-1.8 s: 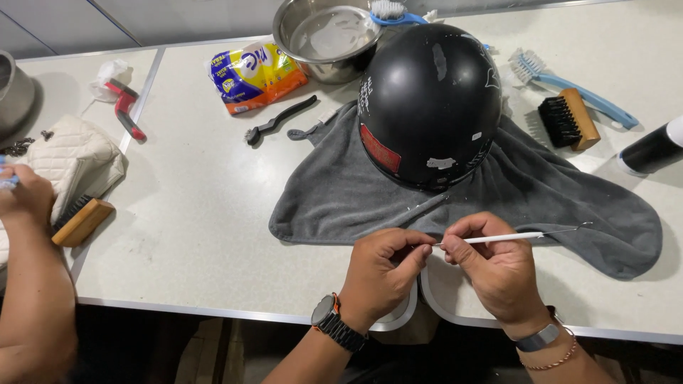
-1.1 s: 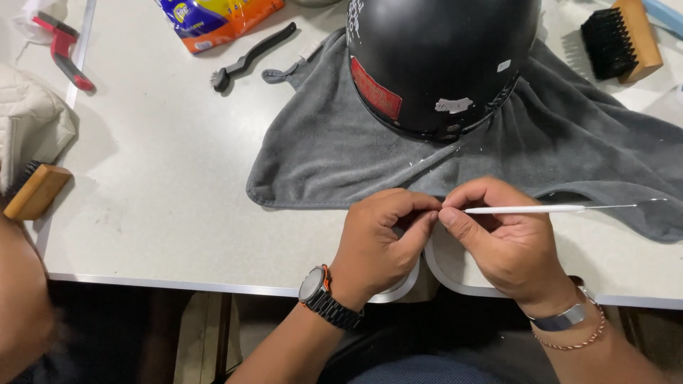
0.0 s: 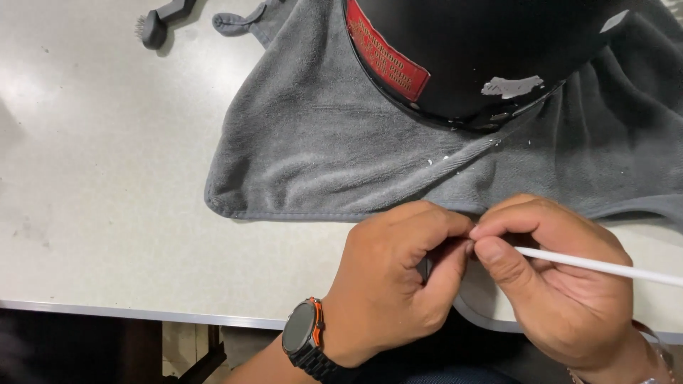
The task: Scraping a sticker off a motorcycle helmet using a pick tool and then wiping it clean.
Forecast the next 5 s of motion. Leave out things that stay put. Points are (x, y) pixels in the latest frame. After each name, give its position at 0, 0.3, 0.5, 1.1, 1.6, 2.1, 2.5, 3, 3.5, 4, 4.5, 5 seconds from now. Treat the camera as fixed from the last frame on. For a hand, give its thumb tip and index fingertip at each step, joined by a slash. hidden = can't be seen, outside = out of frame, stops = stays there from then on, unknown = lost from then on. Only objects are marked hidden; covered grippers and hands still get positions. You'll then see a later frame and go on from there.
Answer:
white-handled double-ended metal pick: (592, 266) (648, 261) (636, 272) (595, 197) outside outside outside outside outside outside outside outside
left hand: (465, 244)/(476, 239) (463, 233)/(475, 230) (462, 239)/(463, 198) (428, 208)/(437, 187) (449, 204)/(463, 180) (478, 127)/outside (477, 129)/outside (477, 125)/outside (478, 124)/outside stops
right hand: (486, 238)/(481, 239) (583, 244)/(568, 230) (542, 234)/(517, 230) (572, 188)/(529, 184) outside/(658, 84) (654, 78)/(627, 81) (651, 77)/(629, 82) (663, 67)/(638, 82) (677, 72)/(646, 92) (661, 73)/(641, 91) (656, 75)/(630, 96) (662, 71)/(636, 91)

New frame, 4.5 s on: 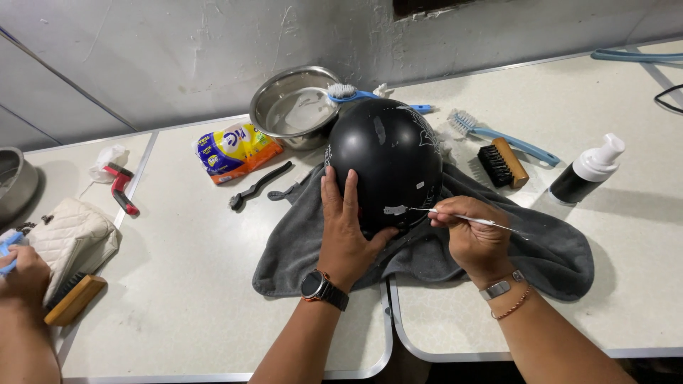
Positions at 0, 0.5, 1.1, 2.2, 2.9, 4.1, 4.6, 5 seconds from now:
white-handled double-ended metal pick: (465, 218) (469, 215) (466, 216) (465, 216) (468, 213) (452, 221) (462, 218) (464, 213)
left hand: (396, 232)/(351, 169) (396, 232)/(350, 169) (395, 232)/(350, 169) (390, 230)/(348, 169) (386, 231)/(349, 170) (382, 230)/(349, 176) stops
right hand: (441, 203)/(438, 212) (442, 202)/(440, 210) (442, 201)/(440, 210) (440, 203)/(440, 211) (440, 204)/(442, 210) (418, 219)/(424, 221) (426, 210)/(431, 214) (430, 205)/(435, 210)

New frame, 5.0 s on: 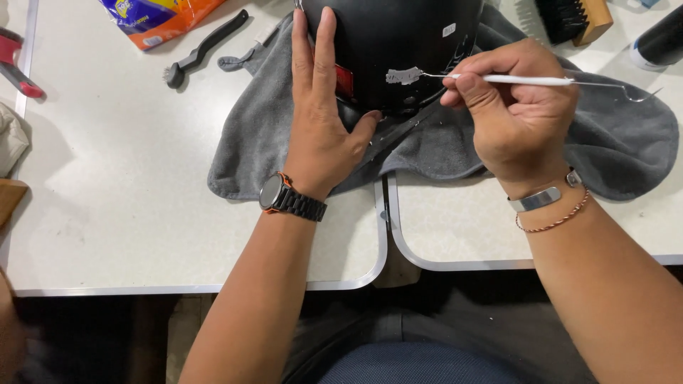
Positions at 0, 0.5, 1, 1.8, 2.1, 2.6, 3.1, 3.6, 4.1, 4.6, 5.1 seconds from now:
white-handled double-ended metal pick: (512, 79) (513, 79) (506, 80) (489, 95) (455, 140) (493, 98) (481, 97) (472, 96) (468, 97) (449, 106) (440, 116)
left hand: (373, 114)/(326, 19) (372, 114)/(324, 20) (372, 114)/(323, 23) (375, 119)/(341, 55) unknown
right hand: (459, 66)/(464, 77) (461, 66)/(466, 77) (447, 68)/(453, 84) (427, 90)/(437, 102) (406, 129)/(414, 134) (425, 88)/(433, 103) (419, 101)/(426, 108) (434, 98)/(430, 103) (434, 97)/(430, 104) (419, 111)/(420, 116) (426, 118)/(423, 121)

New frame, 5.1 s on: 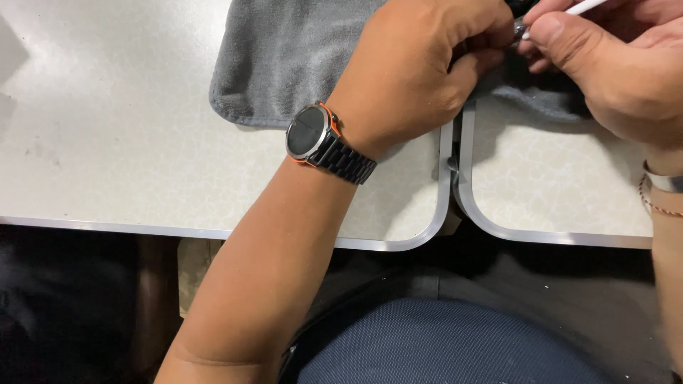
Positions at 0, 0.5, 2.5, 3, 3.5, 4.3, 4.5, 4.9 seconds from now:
white-handled double-ended metal pick: (585, 6) (561, 30) hidden hidden hidden outside outside outside
left hand: (481, 56)/(494, 55) (499, 56)/(512, 52) unknown
right hand: (541, 15)/(533, 20) (529, 29)/(529, 39) unknown

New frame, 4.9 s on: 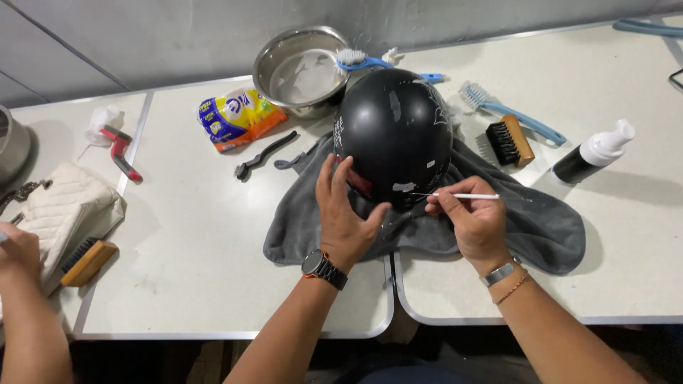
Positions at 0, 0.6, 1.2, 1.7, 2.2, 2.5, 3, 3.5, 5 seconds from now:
white-handled double-ended metal pick: (466, 196) (472, 194) (472, 190) (472, 189) (485, 194) (489, 202) (483, 204) (484, 202) (469, 201)
left hand: (389, 206)/(349, 159) (388, 208)/(358, 151) (388, 208)/(358, 152) (389, 208)/(359, 154) (386, 207)/(358, 151) (388, 207)/(357, 149) (389, 205)/(357, 149) (422, 189)/(388, 124) (419, 184)/(378, 131)
right hand: (443, 191)/(444, 193) (450, 183)/(455, 189) (447, 179)/(455, 186) (446, 181)/(454, 188) (459, 190)/(465, 194) (459, 195)/(468, 200) (454, 196)/(453, 194) (454, 195)/(452, 194) (438, 199)/(438, 200)

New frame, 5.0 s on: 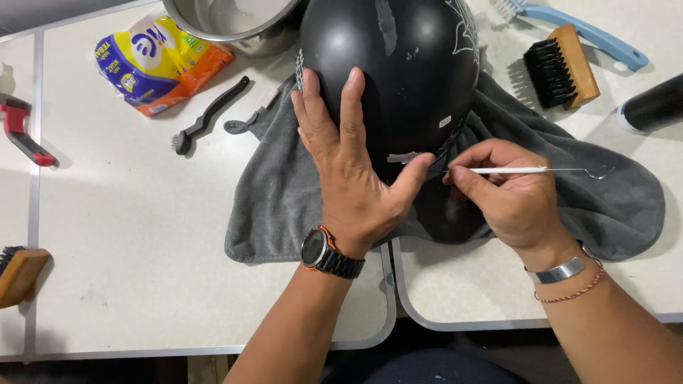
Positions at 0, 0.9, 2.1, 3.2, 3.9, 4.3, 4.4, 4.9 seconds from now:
white-handled double-ended metal pick: (498, 171) (498, 169) (515, 166) (516, 161) (521, 165) (500, 185) (498, 202) (522, 166)
left hand: (425, 154)/(358, 77) (411, 159)/(358, 76) (415, 165)/(346, 88) stops
right hand: (452, 169)/(451, 169) (451, 168)/(448, 169) (448, 163)/(459, 158) (460, 151)/(465, 159) (456, 154)/(465, 163) (435, 171)/(438, 175) (429, 180)/(434, 181) (473, 161)/(460, 152)

